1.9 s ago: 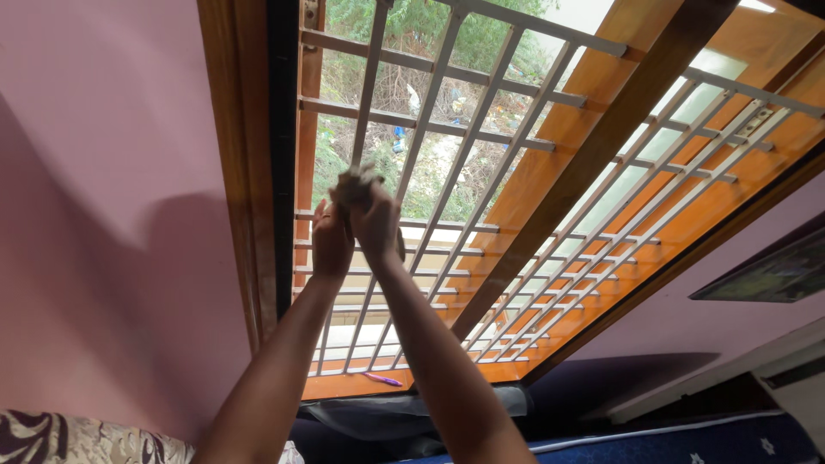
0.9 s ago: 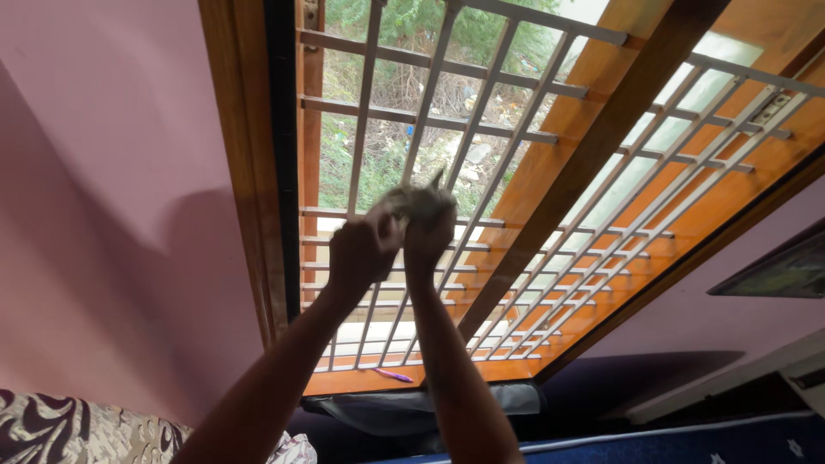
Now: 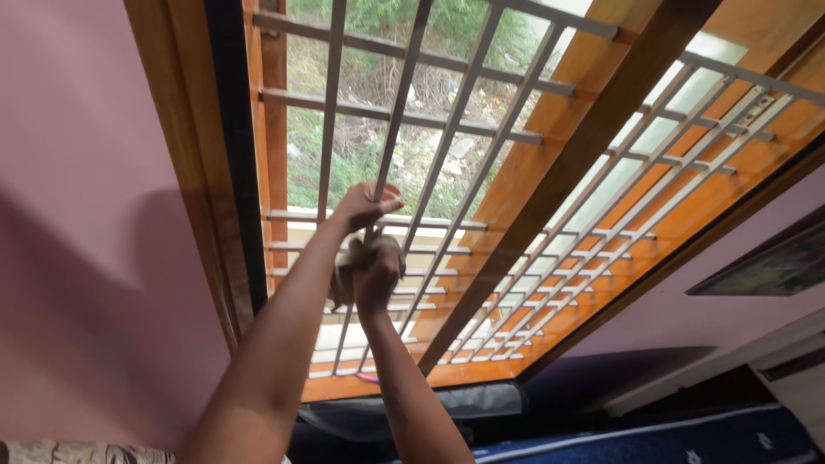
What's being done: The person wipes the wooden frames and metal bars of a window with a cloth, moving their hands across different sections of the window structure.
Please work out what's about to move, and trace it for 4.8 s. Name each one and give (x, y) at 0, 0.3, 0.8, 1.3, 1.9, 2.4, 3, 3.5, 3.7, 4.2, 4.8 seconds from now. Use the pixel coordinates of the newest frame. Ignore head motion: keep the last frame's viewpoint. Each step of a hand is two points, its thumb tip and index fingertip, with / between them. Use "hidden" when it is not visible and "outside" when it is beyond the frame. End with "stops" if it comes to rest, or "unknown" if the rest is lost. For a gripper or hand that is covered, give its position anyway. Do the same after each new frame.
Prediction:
grey-beige cleaning cloth: (363, 262) (399, 281) (390, 264) (385, 303) (408, 281) (414, 298) (388, 386) (398, 294) (400, 302) (395, 344) (417, 273)
left hand: (402, 201)/(396, 193) (385, 205)/(394, 204) (374, 200)/(376, 191) (371, 201)/(370, 183) (368, 204)/(366, 183) stops
right hand: (362, 254)/(374, 247) (409, 259)/(418, 252) (394, 238)/(420, 238) (409, 281)/(418, 272) (428, 247)/(447, 251) (432, 273)/(441, 265) (405, 347)/(420, 328) (393, 267)/(404, 243) (392, 263)/(400, 245) (409, 309)/(420, 298) (428, 254)/(448, 250)

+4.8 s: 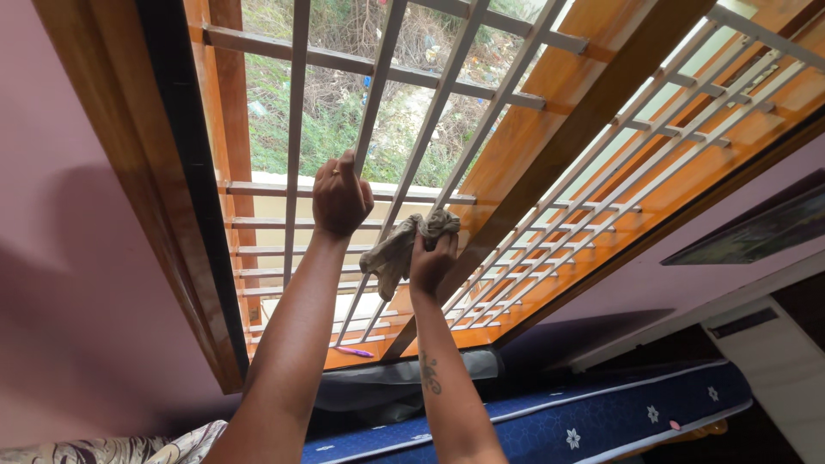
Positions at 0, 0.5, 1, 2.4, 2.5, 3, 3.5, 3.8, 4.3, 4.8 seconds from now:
grey-beige cleaning cloth: (406, 246) (386, 279) (420, 253) (368, 271) (363, 288) (369, 245) (349, 256) (339, 305) (337, 268) (330, 284)
left hand: (353, 175)/(351, 148) (356, 171)/(355, 146) (356, 169)/(354, 144) (356, 171)/(354, 145) (357, 169)/(354, 144) (357, 162)/(356, 137) (305, 240)/(279, 213) (290, 235)/(271, 220) (295, 245)/(281, 228) (283, 250)/(282, 231)
right hand: (418, 226)/(440, 222) (397, 278)/(409, 276) (431, 247)/(448, 243) (358, 271)/(382, 265) (356, 295)/(377, 282) (345, 249)/(365, 232) (319, 253)/(339, 250) (329, 305)/(343, 299) (326, 264)/(340, 266) (312, 282)/(341, 278)

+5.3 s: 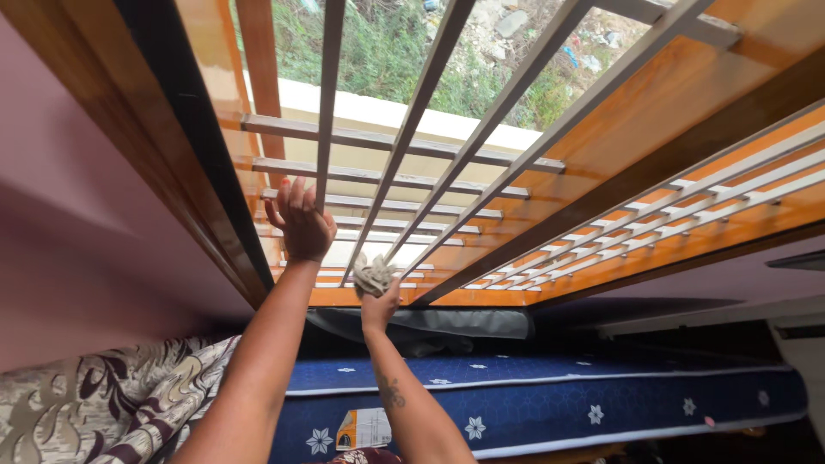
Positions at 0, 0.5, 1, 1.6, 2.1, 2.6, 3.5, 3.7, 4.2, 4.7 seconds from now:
grey-beige cleaning cloth: (373, 275) (383, 261) (380, 270) (377, 280) (349, 267) (342, 247) (344, 258) (349, 264) (370, 260) (410, 223)
left hand: (314, 207)/(313, 185) (315, 208)/(314, 186) (313, 210)/(313, 191) (317, 214)/(315, 196) (317, 212)/(316, 196) (317, 209)/(316, 191) (338, 247)/(315, 221) (326, 257)/(305, 244) (336, 254)/(308, 255) (376, 232)/(366, 203)
right hand: (362, 278)/(380, 271) (379, 259)/(397, 255) (378, 274)/(401, 258) (377, 281)/(386, 275) (345, 266)/(363, 260) (308, 258)/(326, 250) (347, 267)/(365, 255) (346, 273)/(362, 263) (384, 264)/(386, 250) (400, 223)/(424, 218)

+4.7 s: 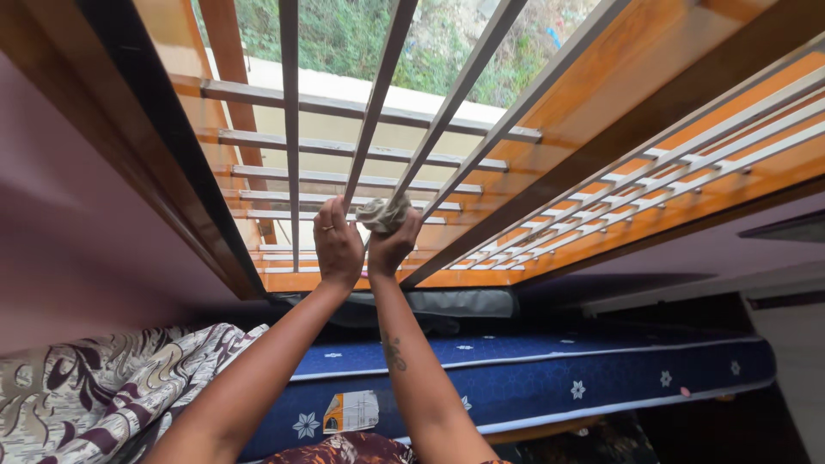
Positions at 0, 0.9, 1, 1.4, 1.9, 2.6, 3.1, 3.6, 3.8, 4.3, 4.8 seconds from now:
grey-beige cleaning cloth: (384, 214) (409, 234) (411, 233) (392, 257) (403, 241) outside (496, 112) (491, 174) (617, 96) outside outside
left hand: (350, 224)/(337, 195) (375, 228)/(376, 228) (378, 230)/(380, 230) (380, 228)/(381, 226) (379, 229)/(384, 228) (466, 94)/(449, 70) (479, 82)/(463, 101) (471, 89)/(461, 101) (473, 93)/(461, 110) (475, 99)/(464, 111) (433, 185)/(429, 134)
right hand: (375, 214)/(398, 208) (398, 234)/(416, 226) (396, 235)/(418, 228) (387, 258)/(407, 246) (407, 237)/(417, 229) outside (473, 105)/(548, 98) (504, 166)/(506, 185) (706, 25)/(730, 42) outside (491, 8)/outside

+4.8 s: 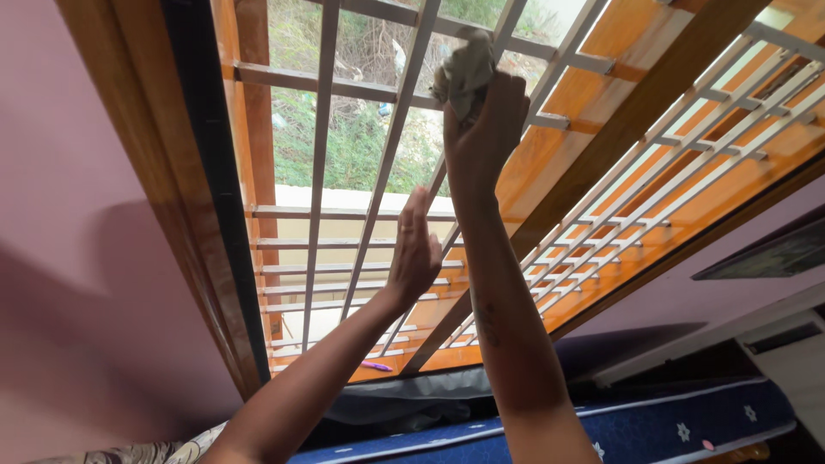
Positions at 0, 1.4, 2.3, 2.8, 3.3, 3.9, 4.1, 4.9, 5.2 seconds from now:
grey-beige cleaning cloth: (465, 73) (448, 234) (412, 233) (401, 314) (491, 182) (429, 265) (415, 293) (394, 334) (396, 342)
left hand: (426, 237)/(418, 194) (432, 224)/(439, 208) (406, 87)/(394, 52) (413, 89)/(400, 53) (419, 91)/(410, 54) (382, 293)/(378, 263) (377, 288)/(372, 260) (379, 291)/(374, 271) (378, 290)/(374, 273)
right hand: (450, 101)/(483, 83) (465, 223)/(477, 189) (400, 249)/(400, 237) (408, 307)/(405, 289) (485, 187)/(492, 172) (415, 274)/(420, 267) (399, 305)/(403, 294) (385, 332)/(398, 329) (385, 348)/(396, 341)

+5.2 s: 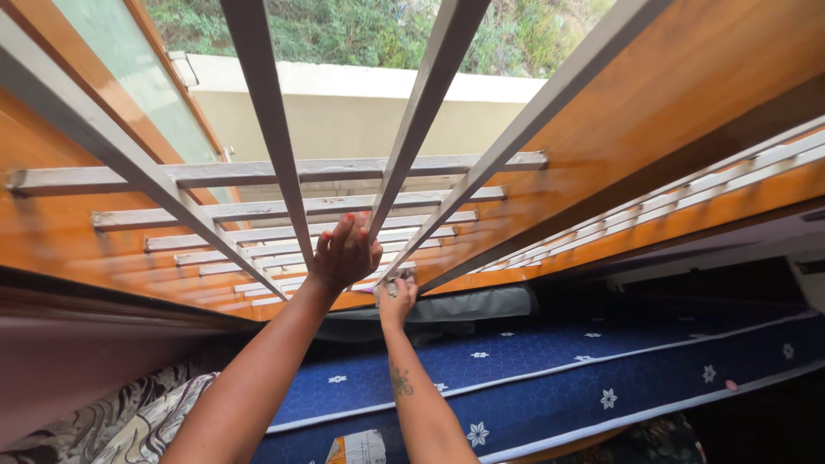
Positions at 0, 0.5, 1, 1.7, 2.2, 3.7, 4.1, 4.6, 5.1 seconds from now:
grey-beige cleaning cloth: (397, 277) (393, 271) (366, 294) (343, 314) (312, 288) (300, 312) (303, 303) (332, 302) (340, 319)
left hand: (371, 239)/(361, 228) (370, 242)/(360, 229) (371, 240)/(364, 229) (368, 241)/(359, 229) (286, 296)/(266, 278) (292, 280)/(288, 277) stops
right hand: (384, 284)/(396, 276) (392, 274)/(392, 265) (370, 282)/(377, 276) (346, 283)/(358, 277) (308, 270)/(322, 262) (318, 293)/(322, 288) (311, 291)/(318, 284) (335, 298)/(349, 288) (353, 306)/(359, 298)

